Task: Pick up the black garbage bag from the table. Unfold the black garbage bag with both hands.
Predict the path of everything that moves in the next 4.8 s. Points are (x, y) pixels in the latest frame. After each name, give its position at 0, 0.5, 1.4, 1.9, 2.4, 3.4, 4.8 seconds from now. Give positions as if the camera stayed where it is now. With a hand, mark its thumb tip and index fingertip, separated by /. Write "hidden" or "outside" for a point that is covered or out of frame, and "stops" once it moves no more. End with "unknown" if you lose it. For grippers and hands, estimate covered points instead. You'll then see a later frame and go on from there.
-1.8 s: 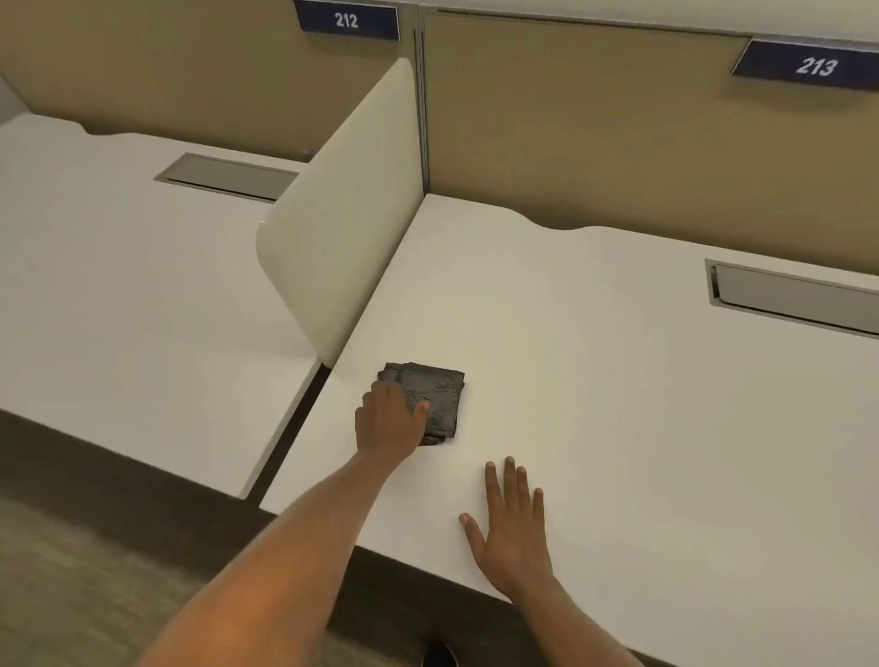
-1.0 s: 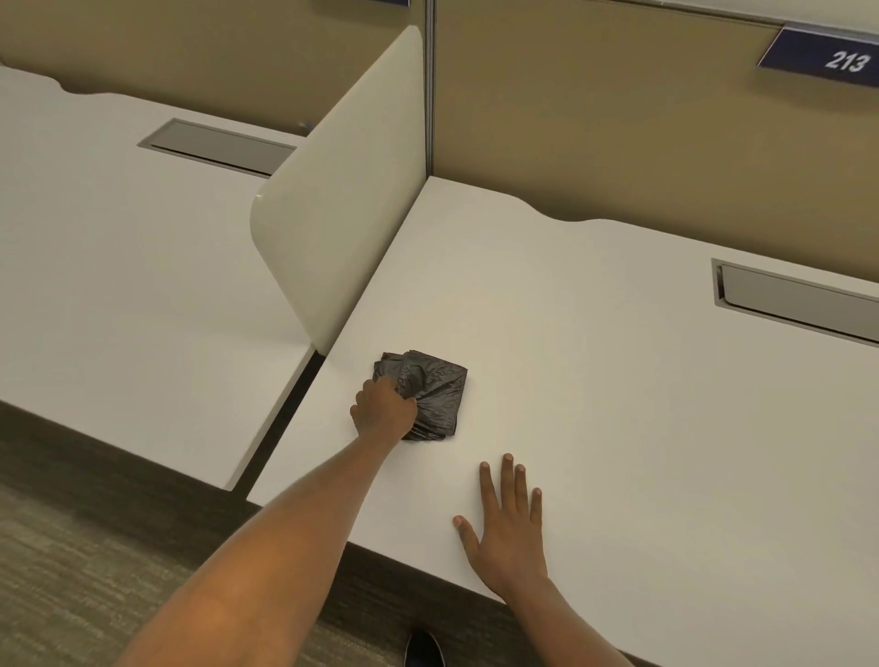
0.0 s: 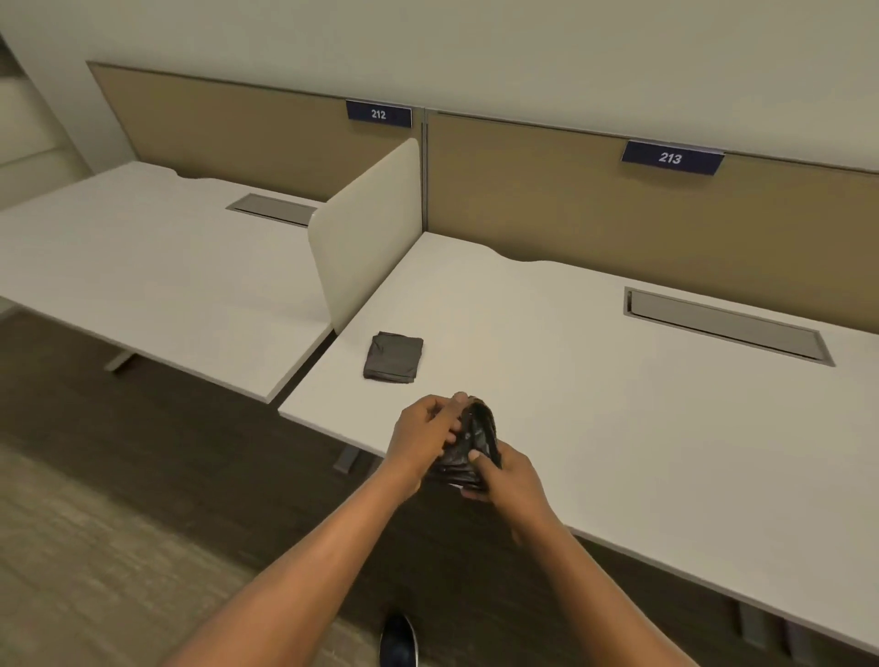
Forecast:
black garbage bag: (468, 443) (477, 524) outside outside outside outside outside
left hand: (463, 393)/(462, 413) (457, 529)/(464, 511) outside (12, 652)/(27, 666) outside outside outside
right hand: (471, 449)/(465, 443) (487, 520)/(464, 539) outside outside outside outside (382, 577)/(337, 577)

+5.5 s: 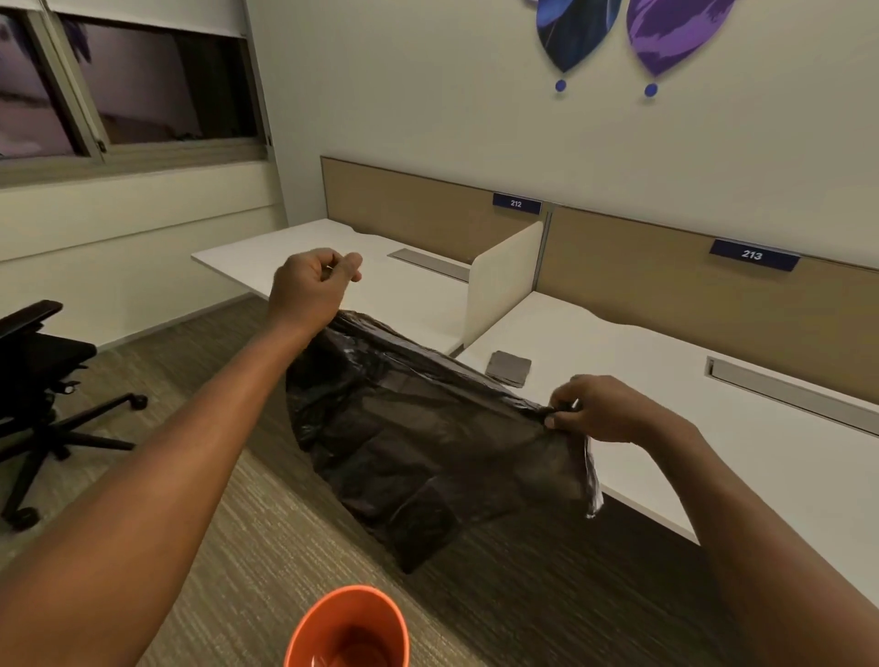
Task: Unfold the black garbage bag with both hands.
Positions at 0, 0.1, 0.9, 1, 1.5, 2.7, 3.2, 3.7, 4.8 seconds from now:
black garbage bag: (433, 437) (427, 430) (492, 499) (492, 508) (474, 467) (485, 513) (442, 484) (459, 472) (443, 426)
left hand: (358, 251)/(357, 278) (361, 264)/(347, 264) (468, 406)/(463, 400) (477, 406)/(468, 402) (385, 412)/(389, 404) (478, 438)/(473, 407) (402, 387)/(415, 398) (412, 394)/(398, 421) (348, 373)/(351, 372)
right hand: (545, 417)/(549, 421) (537, 413)/(533, 421) (483, 389)/(487, 392) (470, 435)/(474, 434) (563, 400)/(549, 399) (452, 370)/(451, 394) (541, 462)/(537, 466) (493, 428)/(497, 433) (529, 360)/(515, 361)

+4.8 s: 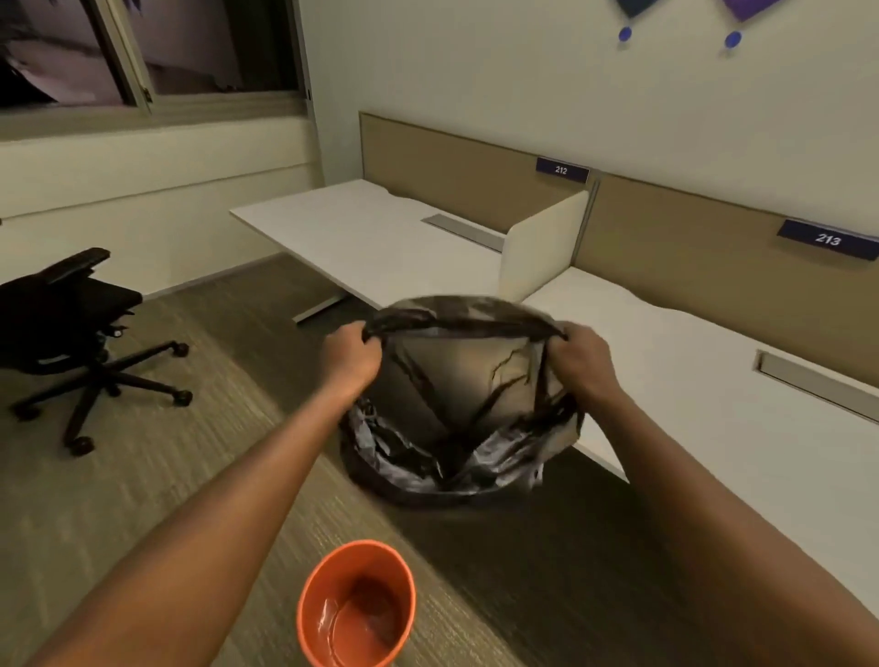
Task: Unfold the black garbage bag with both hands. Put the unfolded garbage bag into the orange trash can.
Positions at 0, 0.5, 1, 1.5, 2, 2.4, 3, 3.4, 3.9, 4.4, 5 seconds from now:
black garbage bag: (460, 402) (451, 514) (421, 558) (369, 548) (338, 567) (351, 595) (361, 622) (356, 581) (358, 599) (355, 597) (360, 612)
left hand: (367, 339)/(371, 339) (350, 508)/(356, 501) (322, 536)/(329, 532) (273, 508)/(271, 523) (265, 528)/(266, 537) (290, 568)/(291, 577) (305, 594)/(307, 604) (299, 558)/(298, 576) (307, 609)/(304, 618) (296, 663)/(300, 662) (304, 637)/(315, 647)
right hand: (558, 340)/(543, 340) (506, 501)/(505, 474) (480, 520)/(477, 515) (415, 486)/(417, 499) (394, 514)/(392, 525) (385, 540)/(383, 551) (390, 563)/(392, 576) (389, 529)/(394, 542) (393, 560)/(400, 574) (416, 607)/(415, 601) (419, 651)/(415, 652)

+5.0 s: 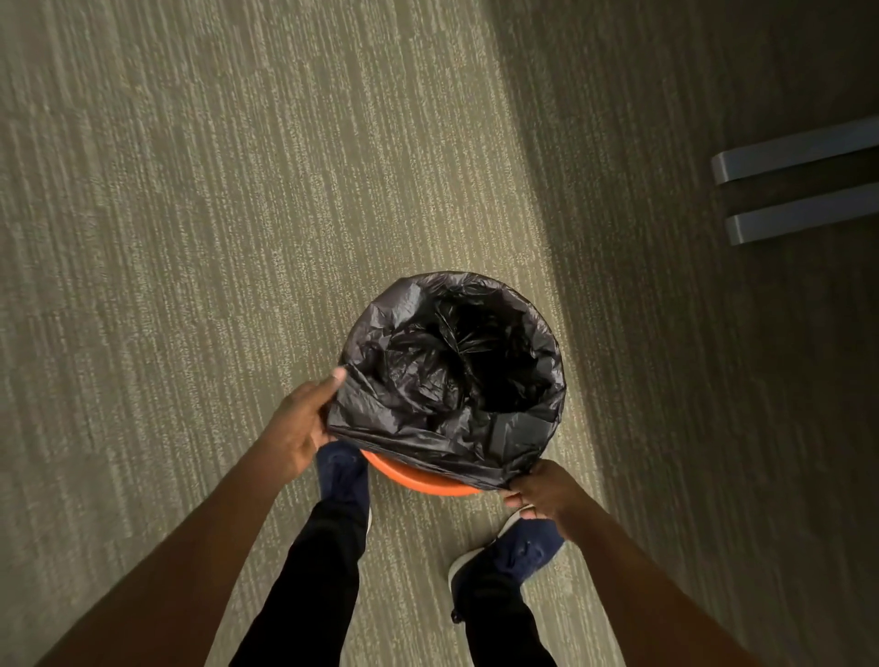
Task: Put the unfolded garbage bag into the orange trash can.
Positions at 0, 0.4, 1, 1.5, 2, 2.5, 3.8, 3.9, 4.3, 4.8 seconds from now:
black garbage bag: (449, 378) (450, 375) (451, 370) (453, 369) (519, 401) (557, 411) outside outside outside (828, 264)
orange trash can: (450, 386) (450, 386) (450, 386) (453, 371) (508, 398) (562, 414) outside outside (861, 224) (811, 268)
left hand: (346, 371)/(362, 383) (386, 481)/(385, 459) (365, 420)/(378, 419) (334, 352)/(356, 368) (448, 379)/(450, 362) (446, 390)/(459, 370) outside/(831, 396) outside (776, 311)/(782, 279) (712, 289)/(734, 289)
right hand: (509, 485)/(503, 481) (477, 484)/(469, 473) (494, 461)/(489, 448) (558, 381)/(534, 390) (472, 364)/(460, 378) (472, 357)/(487, 342) outside outside (864, 374)/(836, 365) (777, 375)/(768, 375)

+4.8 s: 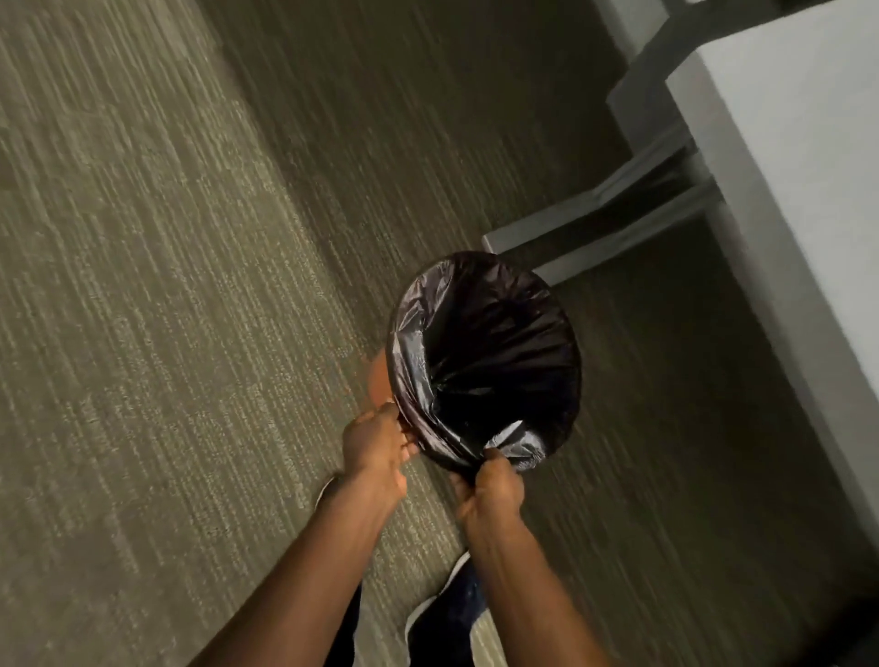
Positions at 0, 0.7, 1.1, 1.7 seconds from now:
black garbage bag: (483, 362) (523, 386) (530, 395) (537, 407)
orange trash can: (477, 364) (517, 386) (525, 392) (533, 405)
left hand: (396, 404)/(408, 403) (457, 385)/(467, 382) (480, 345)/(458, 325) (446, 325)/(453, 348)
right hand: (476, 451)/(483, 445) (562, 438)/(559, 434) (566, 454)/(570, 437) (578, 472)/(588, 452)

